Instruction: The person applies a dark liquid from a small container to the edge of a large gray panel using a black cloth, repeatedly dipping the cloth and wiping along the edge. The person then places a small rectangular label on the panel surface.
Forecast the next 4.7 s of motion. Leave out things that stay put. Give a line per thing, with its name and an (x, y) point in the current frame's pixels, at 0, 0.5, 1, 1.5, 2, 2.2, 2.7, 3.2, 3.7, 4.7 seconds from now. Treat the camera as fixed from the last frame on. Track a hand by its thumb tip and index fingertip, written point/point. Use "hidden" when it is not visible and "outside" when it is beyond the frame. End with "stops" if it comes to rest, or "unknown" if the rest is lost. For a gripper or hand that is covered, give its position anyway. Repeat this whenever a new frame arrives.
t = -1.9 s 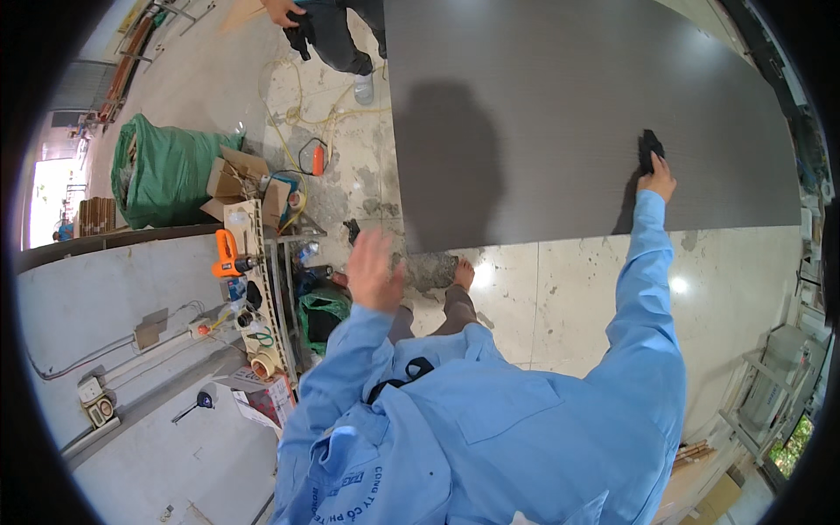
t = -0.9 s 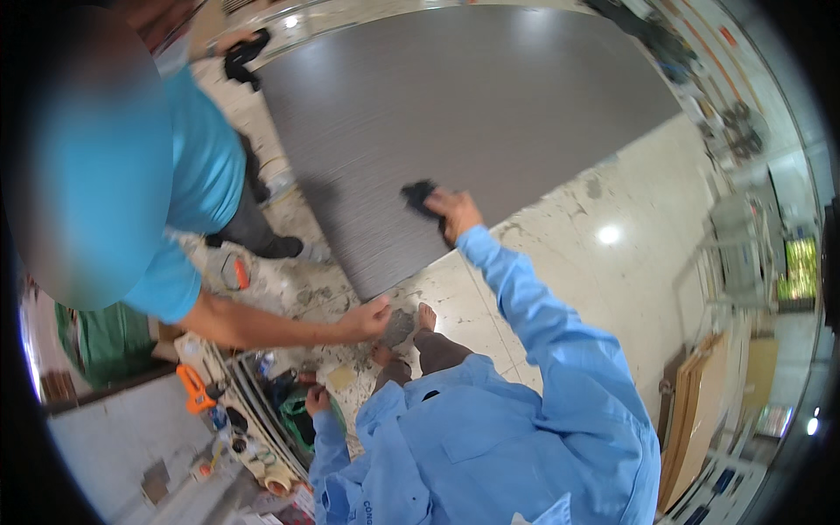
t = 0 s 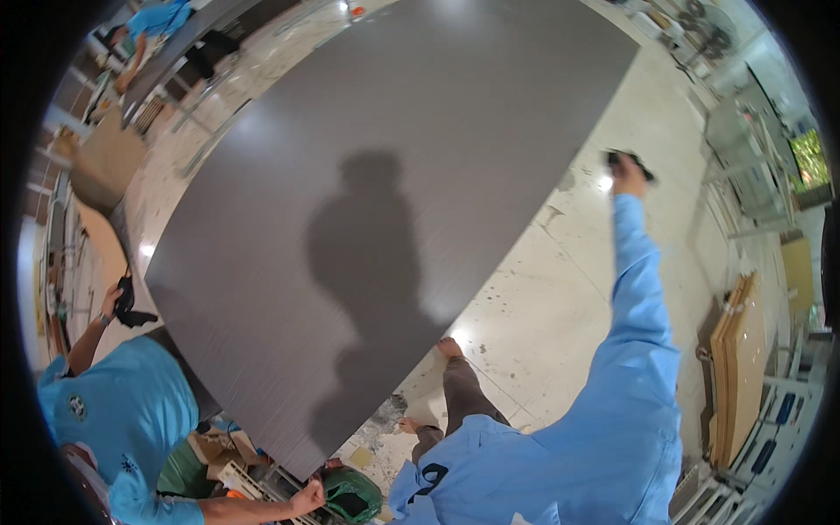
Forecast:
black cloth: (627, 164) (626, 176) (611, 169) (573, 171) (570, 166) (567, 157) (563, 155) (568, 174) (576, 162) (568, 176)
left hand: (383, 477)/(383, 477) (380, 472)/(379, 473) (364, 471)/(362, 472) (367, 469)/(364, 470) (369, 464)/(368, 464) (371, 465)/(369, 466) (375, 455)/(375, 454) (355, 373)/(336, 360) (374, 366)/(318, 349) (368, 368)/(315, 348)
right hand: (600, 166)/(600, 153) (618, 170)/(618, 163) (605, 161)/(609, 156) (571, 160)/(576, 150) (571, 161)/(570, 148) (569, 164)/(567, 151) (560, 161)/(565, 145) (565, 168)/(568, 160) stops

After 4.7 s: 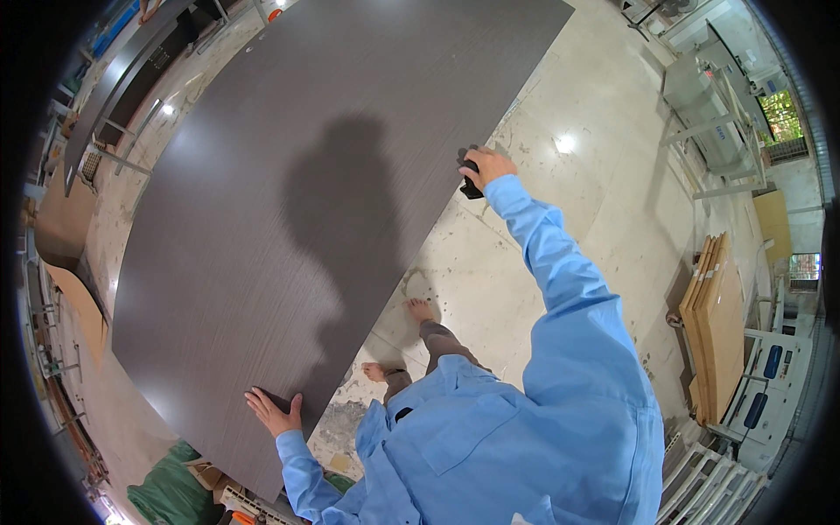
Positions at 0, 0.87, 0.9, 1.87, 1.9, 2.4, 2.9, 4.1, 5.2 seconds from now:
black cloth: (470, 180) (482, 162) (477, 151) (334, 97) (388, 68) (297, 138) (273, 116) (240, 231) (315, 503)
left hand: (299, 398)/(251, 387) (303, 396)/(253, 386) (303, 396)/(253, 386) (310, 403)/(255, 396) (310, 403)/(254, 395) (313, 392)/(262, 387) (384, 494)/(381, 495) (430, 453)/(433, 450) (313, 506)/(315, 509)
right hand: (469, 171)/(469, 158) (468, 155)/(473, 145) (464, 153)/(469, 142) (350, 130)/(352, 128) (396, 92)/(397, 90) (304, 173)/(305, 167) (254, 145)/(259, 132) (255, 241)/(241, 232) (248, 462)/(238, 456)

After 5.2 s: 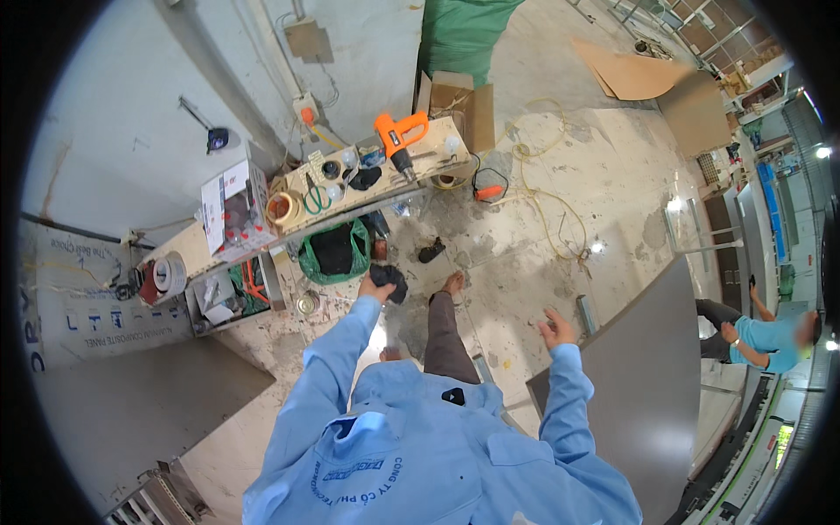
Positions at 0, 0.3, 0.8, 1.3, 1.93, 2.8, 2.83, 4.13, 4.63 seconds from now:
black cloth: (388, 281) (382, 179) (410, 148) stops
left hand: (392, 284)/(378, 270) (399, 180)/(383, 177) (430, 159)/(423, 151) (513, 169)/(508, 171) (424, 200)/(417, 206) (369, 149)/(358, 151) (371, 141)/(360, 142) (391, 128)/(381, 127) (369, 159)/(358, 161)
right hand: (536, 323)/(543, 309) (563, 314)/(569, 306) (588, 302)/(591, 301) (616, 225)/(615, 225) (610, 213)/(615, 219) (608, 208)/(609, 215) stops

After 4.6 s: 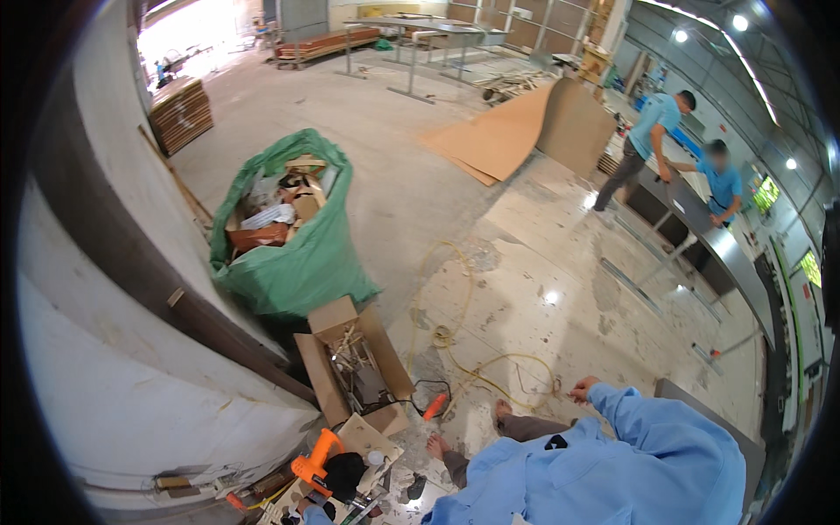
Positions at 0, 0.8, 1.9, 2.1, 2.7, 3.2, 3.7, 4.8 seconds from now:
black cloth: (344, 474) (344, 474) (346, 466) (324, 466) (496, 245) (503, 165) (475, 103) hidden
small folded sandpaper piece: hidden hidden hidden hidden hidden (486, 178) (468, 116) hidden
left hand: (312, 479)/(303, 480) (305, 505)/(306, 509) (355, 472)/(348, 471) (315, 476)/(308, 478) (482, 275)/(477, 273) (488, 174)/(484, 176) (463, 112)/(461, 115) (426, 51)/(424, 52)
right hand: (569, 393)/(571, 396) (576, 388)/(577, 391) (554, 373)/(557, 379) (579, 375)/(579, 381) (520, 276)/(516, 272) (489, 179)/(486, 181) (471, 114)/(469, 118) (481, 128)/(481, 131)

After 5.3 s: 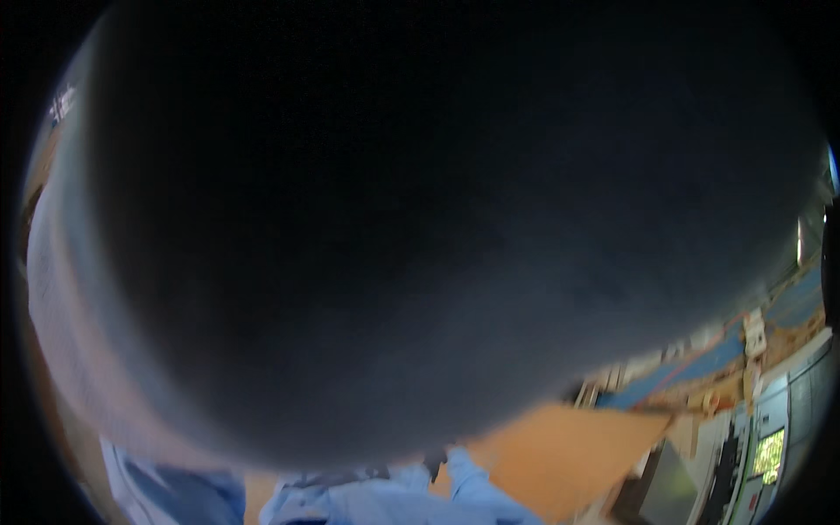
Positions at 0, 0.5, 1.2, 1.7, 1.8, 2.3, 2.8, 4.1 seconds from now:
black cloth: (434, 462) (486, 197) (511, 127) (467, 130) (458, 152) (487, 142) (490, 123) (444, 158)
small folded sandpaper piece: hidden hidden (475, 140) (482, 145) (485, 148) (467, 154) (470, 161) (471, 165)
small metal blade: hidden hidden (460, 129) (469, 138) (470, 140) hidden hidden (457, 164)
left hand: (569, 274)/(565, 238) (523, 129)/(528, 124) (472, 135)/(464, 136) (479, 140)/(473, 145) (480, 141)/(472, 146) (463, 147)/(455, 155) (466, 153)/(458, 163) (466, 161)/(462, 171)
right hand: (432, 445)/(438, 434) (497, 198)/(505, 190) (487, 127)/(485, 126) (476, 138)/(472, 139) (473, 146)/(468, 142) (490, 145)/(486, 140) (479, 123)/(477, 122) (453, 160)/(449, 157)

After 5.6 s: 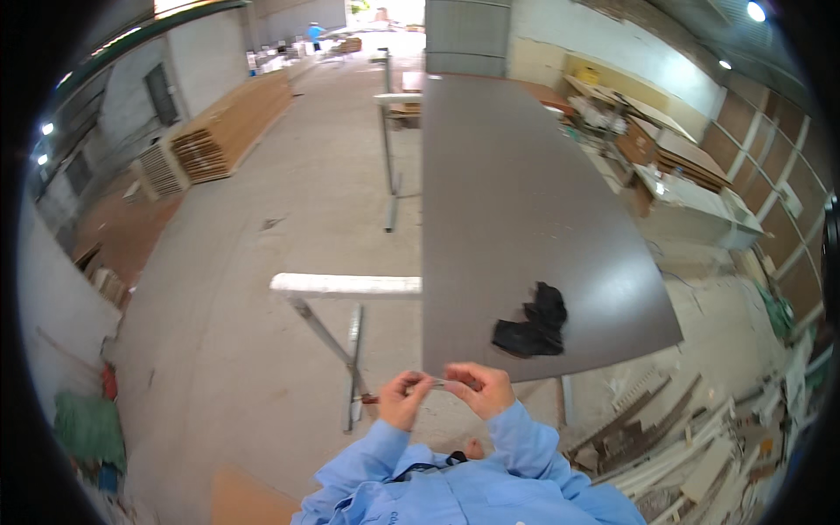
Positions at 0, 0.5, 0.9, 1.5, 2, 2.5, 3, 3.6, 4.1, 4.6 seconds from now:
small folded sandpaper piece: (442, 382) (462, 372) (450, 379) (449, 379) (449, 377) (439, 381) (446, 390) (447, 392) (446, 384) (446, 383)
small metal blade: (411, 388) (427, 392) (424, 394) (418, 393) (418, 392) (418, 400) (422, 403) stops
left hand: (428, 381)/(427, 383) (416, 379)/(422, 370) (422, 381)/(432, 379) (433, 384)/(437, 383) (434, 386)/(436, 383) (439, 390)/(436, 387) (441, 397)/(439, 392) (443, 402)/(441, 396) (445, 394)/(447, 381) (442, 392)/(445, 382)
right hand: (456, 379)/(456, 367) (470, 367)/(464, 366) (456, 374)/(452, 372) (456, 375)/(452, 373) (451, 372)/(450, 368) (450, 388)/(447, 382) stops

